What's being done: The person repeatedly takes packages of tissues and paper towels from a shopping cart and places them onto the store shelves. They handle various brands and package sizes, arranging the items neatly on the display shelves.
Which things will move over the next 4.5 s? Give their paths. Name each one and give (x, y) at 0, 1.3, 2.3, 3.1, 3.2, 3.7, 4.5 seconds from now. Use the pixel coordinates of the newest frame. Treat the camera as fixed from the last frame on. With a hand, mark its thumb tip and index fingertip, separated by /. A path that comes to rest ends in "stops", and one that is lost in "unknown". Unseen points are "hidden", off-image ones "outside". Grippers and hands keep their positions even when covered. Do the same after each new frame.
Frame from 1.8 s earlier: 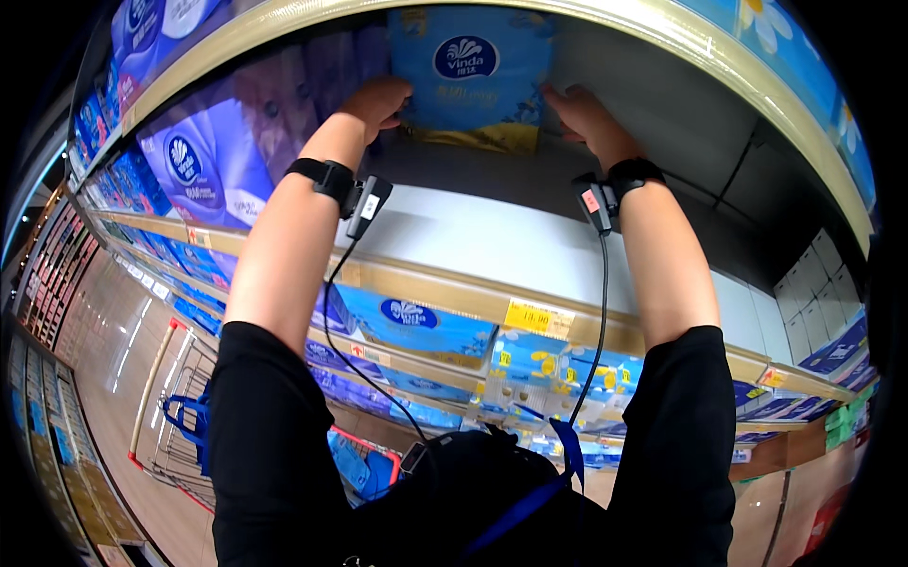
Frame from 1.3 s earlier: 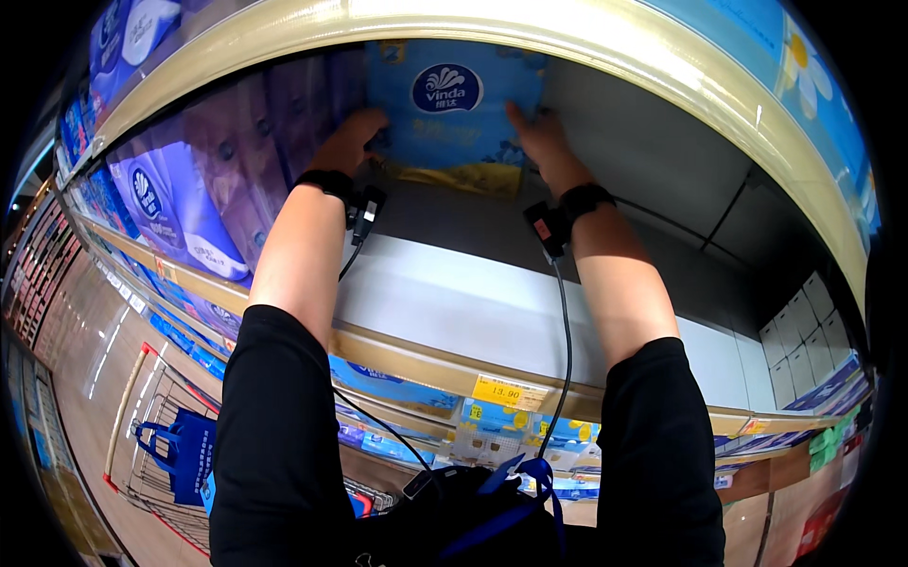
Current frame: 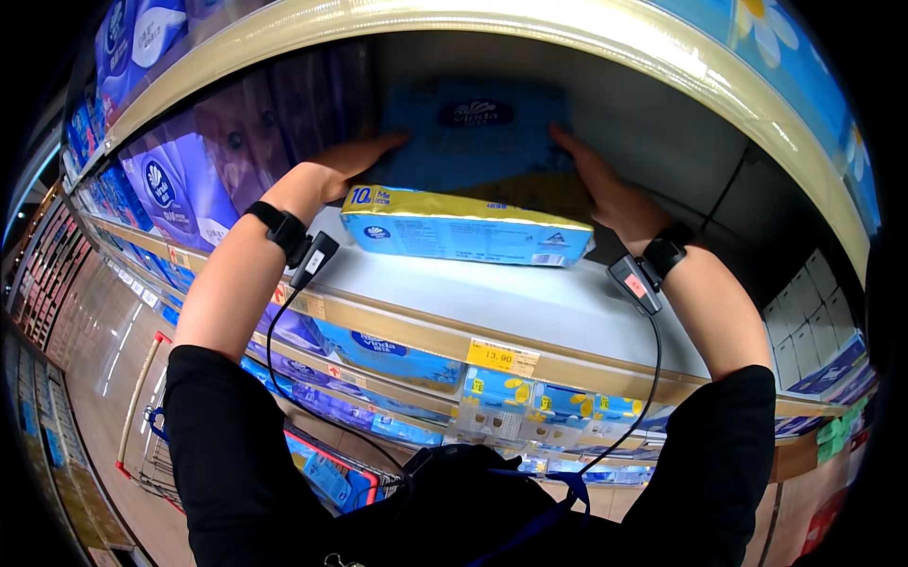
blue and gold Vinda tissue pack: (472, 167) (245, 482) (220, 470) stops
blue cleaning cloth: (362, 494) (362, 494) (362, 494) (368, 498) (372, 498) (356, 506) (454, 383)
left hand: (409, 136)/(400, 137) (223, 542)/(206, 526) (305, 522)/(303, 516) (353, 535)/(358, 531) (357, 534)/(361, 528) (351, 526)/(345, 522) (427, 370)/(419, 314)
right hand: (553, 126)/(538, 139) (250, 469)/(255, 456) (341, 474)/(350, 474) (368, 495)/(374, 492) (372, 489)/(378, 487) (341, 496)/(348, 495) (472, 430)/(459, 394)

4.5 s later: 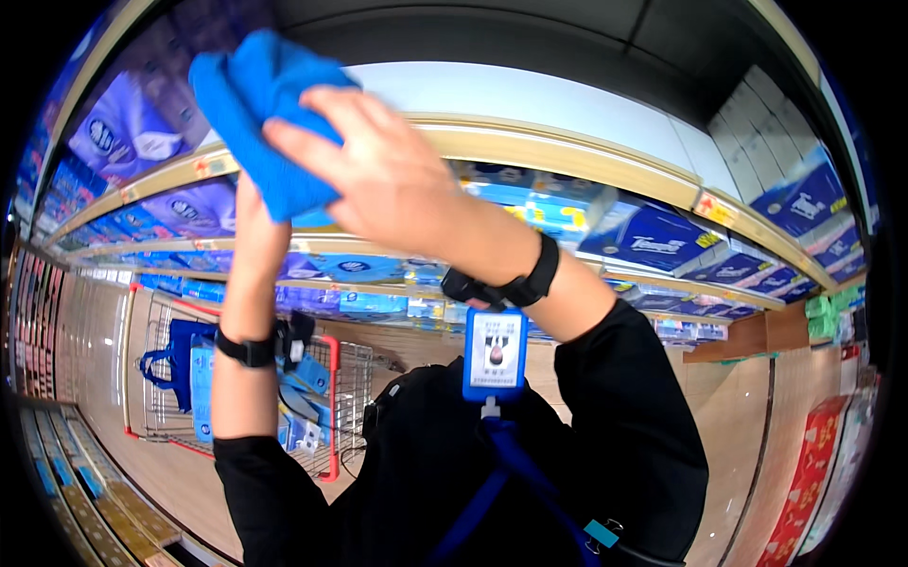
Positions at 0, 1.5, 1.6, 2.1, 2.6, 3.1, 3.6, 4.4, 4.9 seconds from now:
blue cleaning cloth: (272, 120) (266, 94) (281, 85) (440, 30) (538, 83) (723, 150) (555, 46) (263, 97) (249, 103)
left hand: (289, 153)/(287, 122) (245, 120)/(242, 115) (251, 117)/(247, 101) (244, 119)/(249, 106) (343, 88)/(348, 78) (675, 147)/(687, 137) (532, 50)/(532, 39) (240, 130)/(264, 94) (243, 133)/(263, 109)
right hand: (324, 186)/(286, 136) (250, 107)/(273, 112) (266, 91)/(287, 95) (446, 32)/(464, 26) (529, 97)/(517, 98) (707, 172)/(703, 172) (701, 185)/(696, 159) (652, 150)/(645, 140) (342, 138)/(335, 120)

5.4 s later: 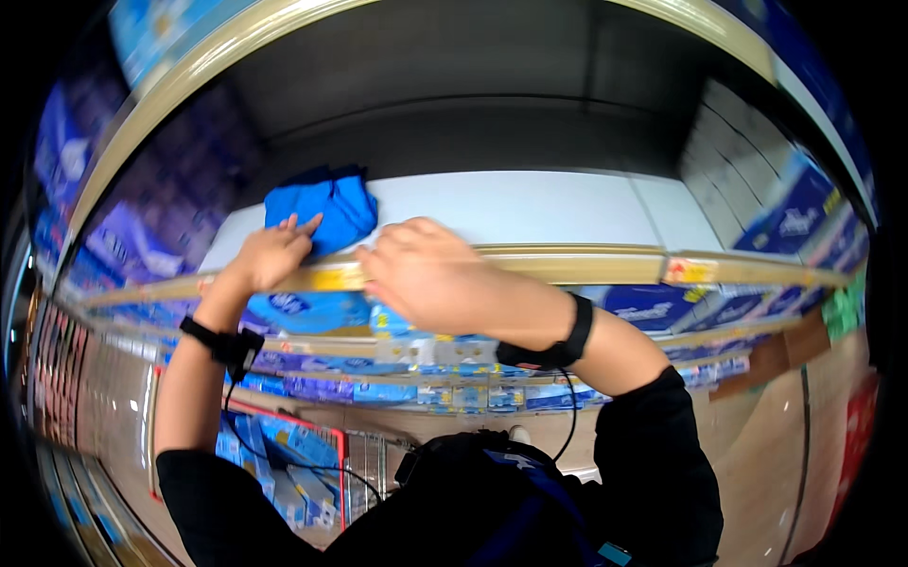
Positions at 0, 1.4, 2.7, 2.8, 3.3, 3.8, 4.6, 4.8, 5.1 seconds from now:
blue and gold Vinda tissue pack: hidden (218, 474) (179, 448) (153, 442) (216, 395) (352, 278) (281, 143) (301, 138) (301, 127)
blue cleaning cloth: (324, 210) hidden hidden hidden (662, 198) stops
left hand: (303, 243)/(315, 222) (263, 505)/(275, 496) (206, 500)/(210, 488) (194, 511)/(193, 494) (228, 477)/(230, 447) (255, 334)/(277, 308) (239, 198)/(246, 168) (254, 204)/(248, 157) (260, 191)/(245, 145)
right hand: (379, 289)/(375, 261) (293, 416)/(295, 410) (188, 408)/(198, 406) (178, 407)/(179, 396) (329, 382)/(313, 318) (516, 257)/(472, 248) (371, 172)/(392, 160) (394, 170)/(406, 138) (377, 151)/(390, 94)

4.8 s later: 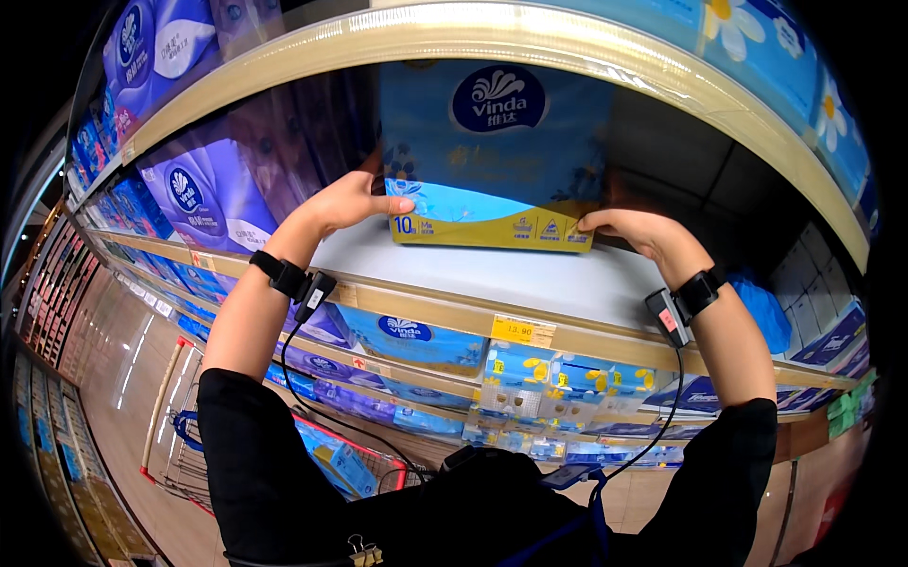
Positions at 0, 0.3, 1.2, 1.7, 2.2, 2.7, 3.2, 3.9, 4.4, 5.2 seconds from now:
blue and gold Vinda tissue pack: (494, 156) (479, 140) (442, 122) (433, 123) (437, 115) stops
blue and gold Vinda tissue pack: (262, 516) (262, 516) (262, 516) (262, 516) (262, 516) (262, 516) (245, 510) (245, 486) (213, 465) (412, 321)
left hand: (416, 209)/(400, 147) (396, 190)/(387, 130) (395, 152)/(390, 138) (377, 143)/(370, 133) (227, 392)/(239, 377) outside (277, 514)/(269, 513) (264, 497)/(276, 505) (239, 490)/(249, 489) (350, 296)/(334, 261)
right hand: (579, 228)/(576, 193) (558, 199)/(574, 143) (484, 150)/(493, 141) (495, 123)/(508, 114) (372, 395)/(355, 368) (394, 489)/(393, 480) (324, 480)/(340, 479) (300, 482)/(306, 478) (291, 492)/(279, 428) (600, 349)/(689, 248)

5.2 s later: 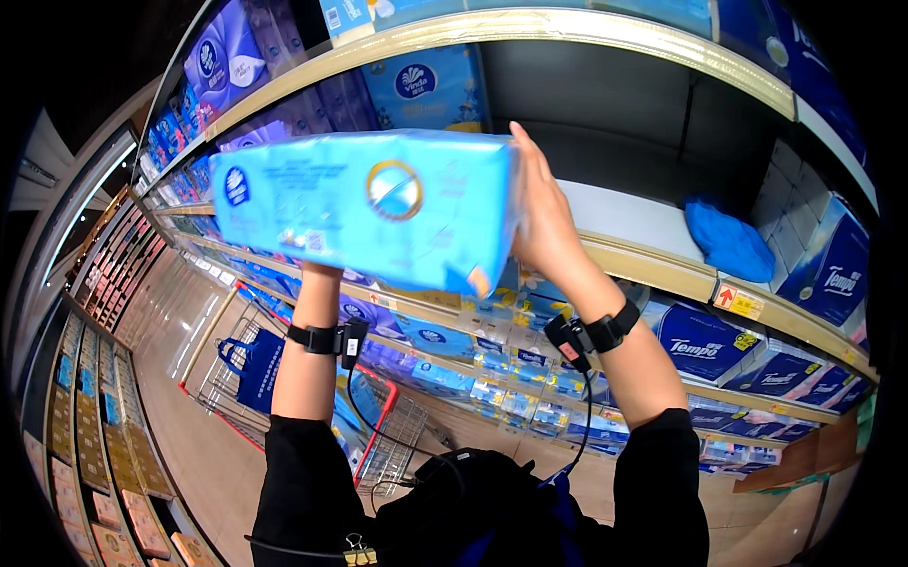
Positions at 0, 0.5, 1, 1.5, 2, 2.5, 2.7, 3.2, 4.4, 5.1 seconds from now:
blue and gold Vinda tissue pack: (423, 96) hidden hidden hidden hidden hidden hidden (461, 93) (447, 112) hidden
blue and gold Vinda tissue pack: (366, 206) (434, 125) (441, 126) (444, 131) (407, 138) (369, 146) (366, 136) (369, 130) (370, 123) (371, 140)
left hand: (340, 199)/(332, 179) (369, 164)/(357, 140) (379, 158)/(378, 139) (375, 112)/(378, 111) (337, 159)/(330, 144) (379, 186)/(370, 156) (373, 190)/(369, 159) (407, 195)/(415, 170) (395, 188)/(408, 160) (353, 167)/(333, 142)
right hand: (490, 224)/(521, 127) (487, 182)/(511, 111) (480, 175)/(490, 139) (455, 109)/(488, 118) (426, 146)/(459, 150) (395, 157)/(410, 141) (393, 160)/(408, 144) (465, 106)/(491, 86) (435, 139)/(451, 115) (465, 114)/(457, 126)

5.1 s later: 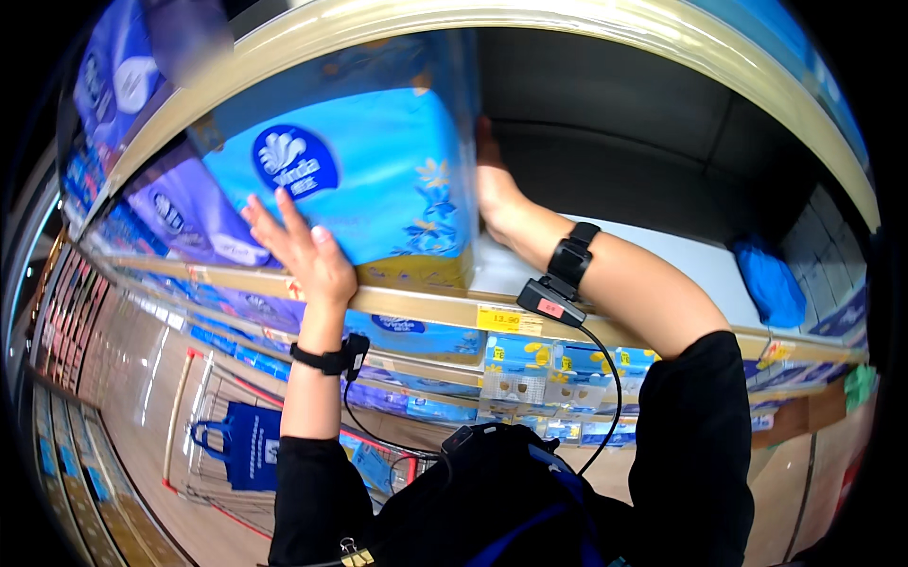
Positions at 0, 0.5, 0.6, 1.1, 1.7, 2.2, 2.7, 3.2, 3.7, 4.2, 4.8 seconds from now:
blue and gold Vinda tissue pack: (348, 177) (333, 192) stops
blue and gold Vinda tissue pack: hidden (334, 450) (334, 450) (334, 450) (332, 450) (326, 453) (336, 470) (309, 469) (420, 417) (752, 224) (667, 189)
left hand: (324, 225)/(283, 186) (379, 283)/(343, 248) (389, 338)/(362, 309) (382, 505)/(382, 505) (358, 436)/(360, 443) (351, 446)/(357, 451) (381, 468)/(380, 476) (336, 467)/(341, 475) (356, 501)/(340, 440) (623, 308)/(620, 253) (583, 215)/(573, 171)
right hand: (485, 125)/(459, 136) (504, 160)/(490, 165) (520, 189)/(489, 185) (456, 445)/(452, 446) (380, 457)/(386, 462) (370, 450)/(378, 454) (348, 486)/(333, 430) (310, 460)/(282, 404) (530, 495)/(545, 378) (755, 343)/(778, 292) (708, 255)/(714, 223)

